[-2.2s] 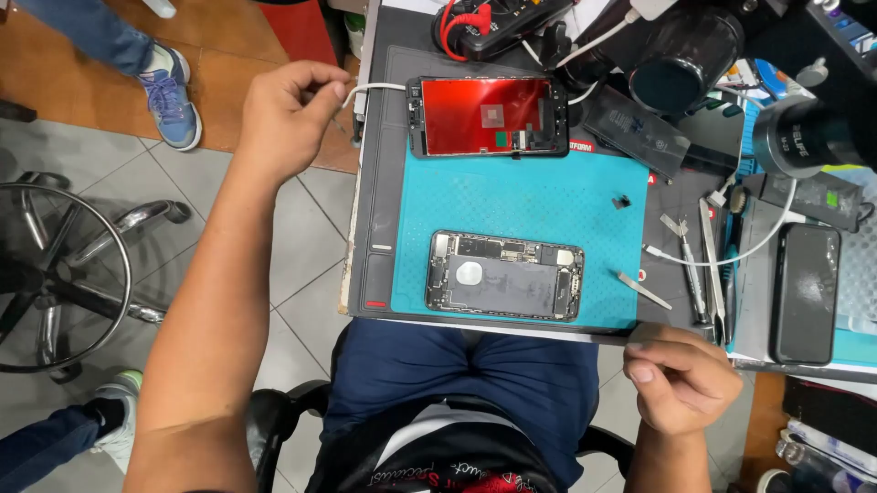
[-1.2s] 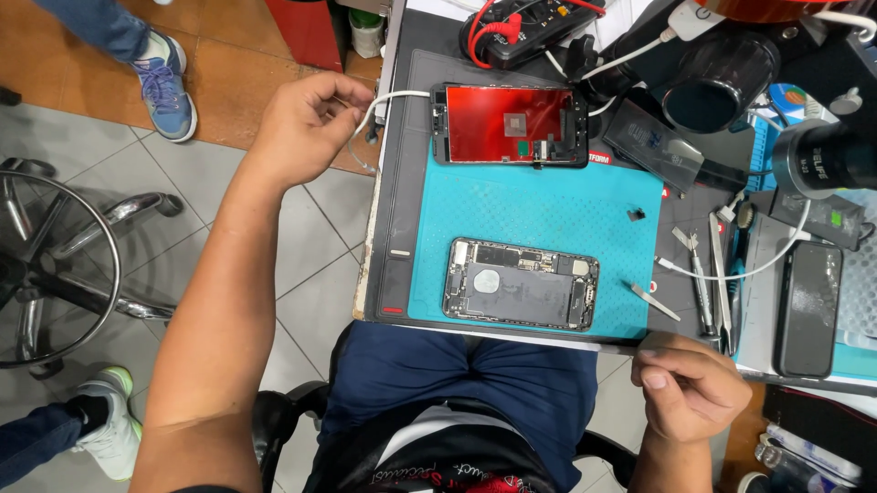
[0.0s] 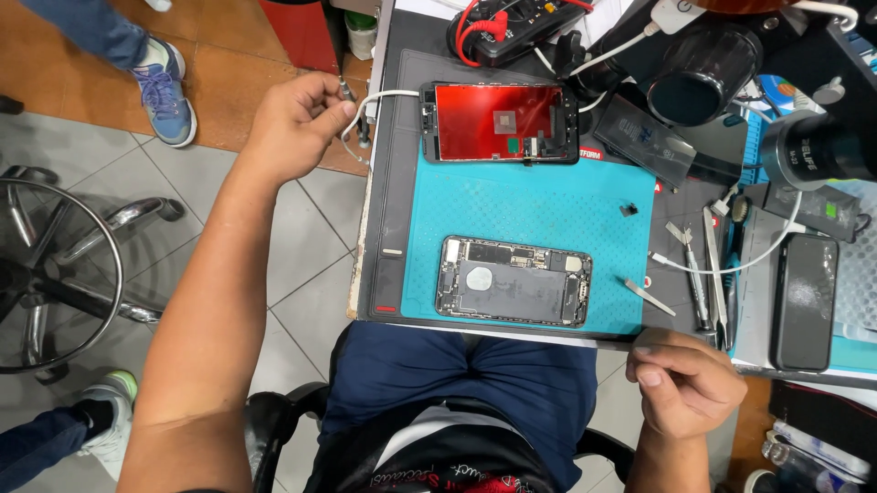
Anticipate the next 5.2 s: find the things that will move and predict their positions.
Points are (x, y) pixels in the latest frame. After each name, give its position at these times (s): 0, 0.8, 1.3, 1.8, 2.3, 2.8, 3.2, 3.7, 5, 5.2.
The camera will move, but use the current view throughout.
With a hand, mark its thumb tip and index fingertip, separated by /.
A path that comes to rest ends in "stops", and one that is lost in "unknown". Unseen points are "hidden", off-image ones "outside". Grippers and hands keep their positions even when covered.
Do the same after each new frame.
slim metal precision screwdriver with a round cap: (345, 95) (535, 422) (671, 289) (641, 275) (631, 276) (623, 276) (626, 275) (652, 326) (621, 341) (623, 332)
left hand: (350, 106)/(348, 108) (532, 439)/(533, 412) (508, 323)/(496, 235) (507, 322)/(497, 220) stops
right hand: (643, 367)/(640, 353) (585, 459)/(580, 365) (680, 301)/(764, 295) (643, 287)/(690, 285) (628, 284)/(665, 275) (628, 280)/(656, 288) (644, 274)/(660, 281) (637, 338)/(707, 331) (612, 350)/(643, 355) (609, 351)/(650, 342)

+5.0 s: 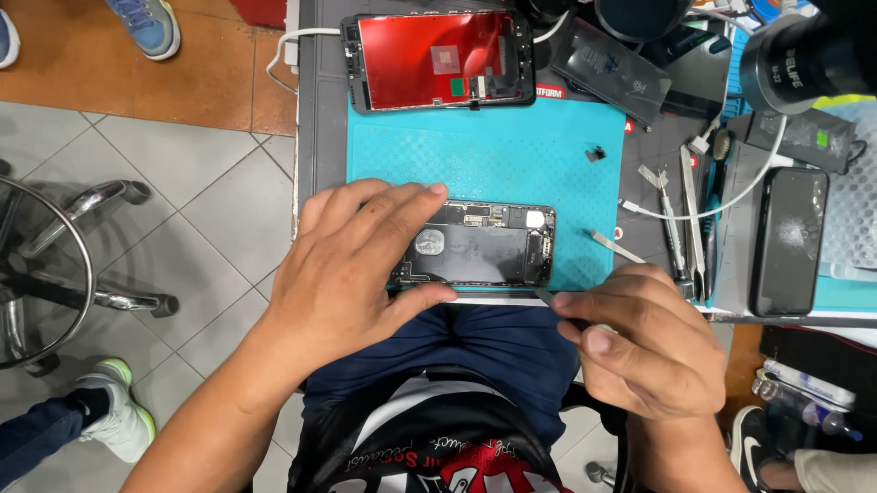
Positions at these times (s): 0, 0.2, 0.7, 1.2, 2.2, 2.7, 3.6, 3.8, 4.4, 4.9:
slim metal precision screwdriver with a round cap: (571, 315) (574, 304) (602, 302) (583, 311) (562, 297) (548, 295) (550, 295) (566, 288) (597, 266) (583, 244)
left hand: (458, 298)/(439, 192) (456, 298)/(437, 193) (459, 297)/(439, 193) (458, 298)/(440, 194) (456, 297)/(437, 193) (454, 298)/(434, 193) (456, 299)/(434, 194) (454, 297)/(434, 192) (437, 294)/(427, 184) (439, 292)/(426, 186)
right hand: (564, 325)/(592, 331) (563, 325)/(599, 316) (596, 310)/(643, 308) (567, 317)/(621, 327) (602, 330)/(589, 315) (582, 310)/(581, 311) (596, 308)/(585, 313) (597, 307)/(594, 302) (617, 266)/(664, 289) (597, 239)/(642, 263)

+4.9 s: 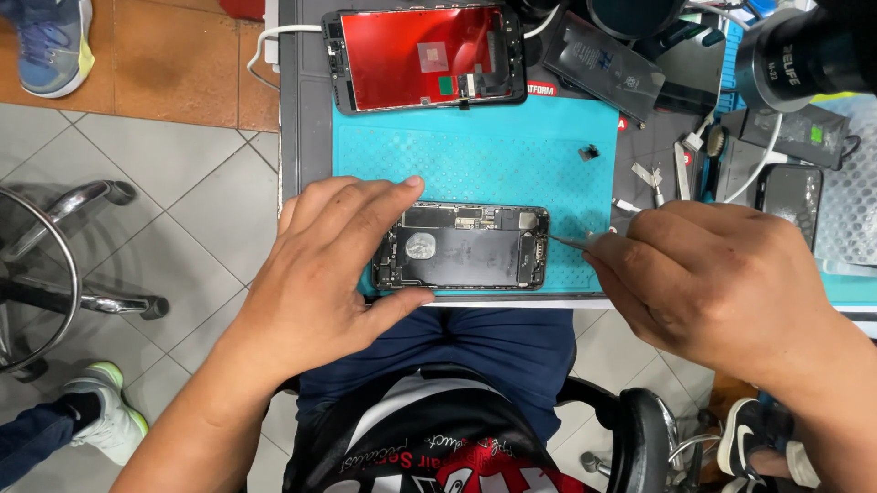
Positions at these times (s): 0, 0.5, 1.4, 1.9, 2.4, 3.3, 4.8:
slim metal precision screwdriver with a round cap: (578, 245) (574, 245) (556, 239) (556, 241) (570, 247) (556, 250) (565, 268)
right hand: (592, 240)/(638, 264) (591, 246)/(617, 254) (613, 231)/(616, 265) (623, 245)/(616, 265) (612, 253)/(608, 261) (614, 248)/(612, 276) (603, 271)/(595, 275)

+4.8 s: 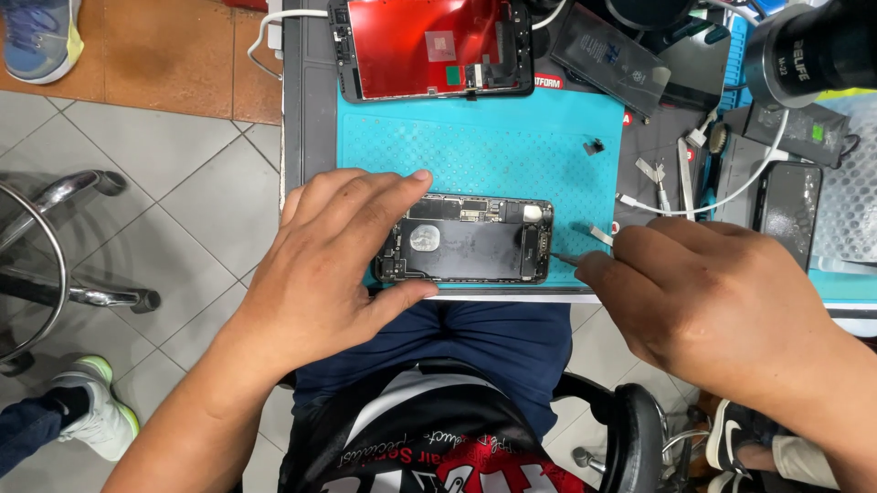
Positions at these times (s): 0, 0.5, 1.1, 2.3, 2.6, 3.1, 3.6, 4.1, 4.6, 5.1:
slim metal precision screwdriver with a round cap: (570, 260) (560, 260) (573, 259) (565, 258) (568, 258) (576, 245) (575, 244) (568, 243) (572, 280) (570, 274)
right hand: (608, 264)/(600, 268) (635, 268)/(606, 285) (611, 260)/(608, 271) (630, 263)/(609, 274) (613, 263)/(607, 273) (606, 254)/(611, 260) (602, 251)/(609, 260) (637, 251)/(603, 249) (601, 302)/(601, 293) (599, 290)/(600, 288)

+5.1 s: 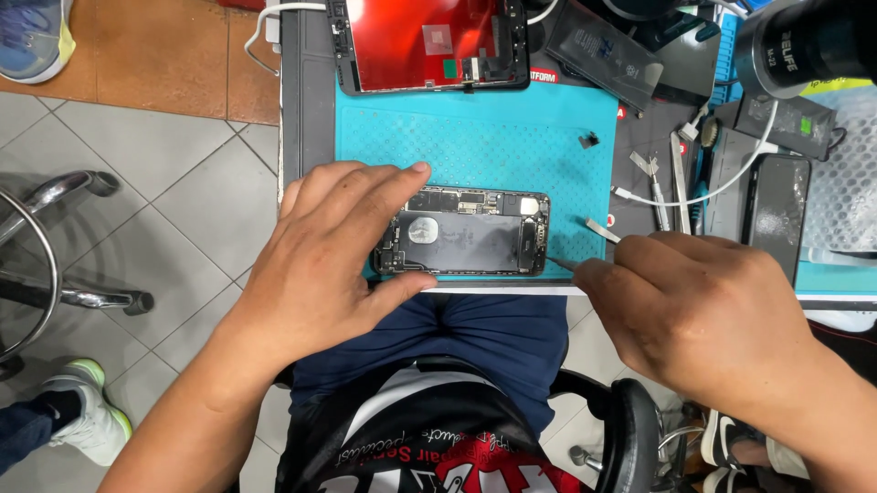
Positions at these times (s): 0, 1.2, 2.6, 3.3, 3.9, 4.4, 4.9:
slim metal precision screwdriver with a round cap: (566, 264) (564, 277) (559, 277) (576, 216) (575, 206) (563, 203) (554, 207)
right hand: (595, 280)/(595, 278) (600, 303)/(588, 285) (600, 291)/(597, 291) (595, 219)/(615, 219) (596, 210)/(635, 233) (644, 211)/(633, 234) (581, 204)/(622, 238)

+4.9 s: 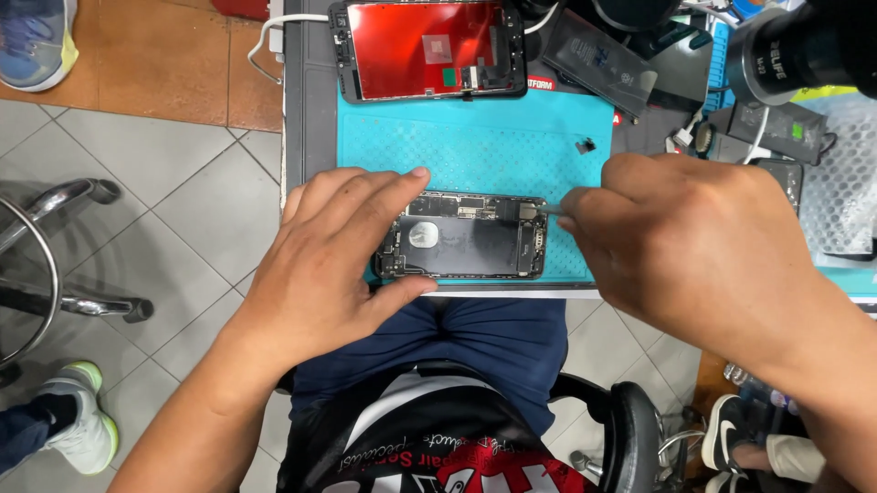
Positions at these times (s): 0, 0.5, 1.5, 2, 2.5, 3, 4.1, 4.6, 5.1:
slim metal precision screwdriver with a round cap: (554, 210) (525, 217) (519, 220) (520, 212) (521, 203) (522, 202) hidden (584, 244) (443, 221)
left hand: (433, 285)/(423, 179) (435, 288)/(425, 179) (437, 287)/(424, 180) (436, 288)/(423, 181) (437, 287)/(424, 180) (436, 288)/(423, 180) (437, 287)/(422, 179) (411, 279)/(398, 178) (423, 295)/(399, 176)
right hand: (580, 206)/(621, 239) (580, 210)/(593, 253) (605, 208)/(579, 239) (589, 244)/(575, 250) (591, 193)/(587, 236) (577, 189)/(588, 233) (601, 219)/(588, 225) (563, 263)/(580, 244) (449, 247)/(473, 213)

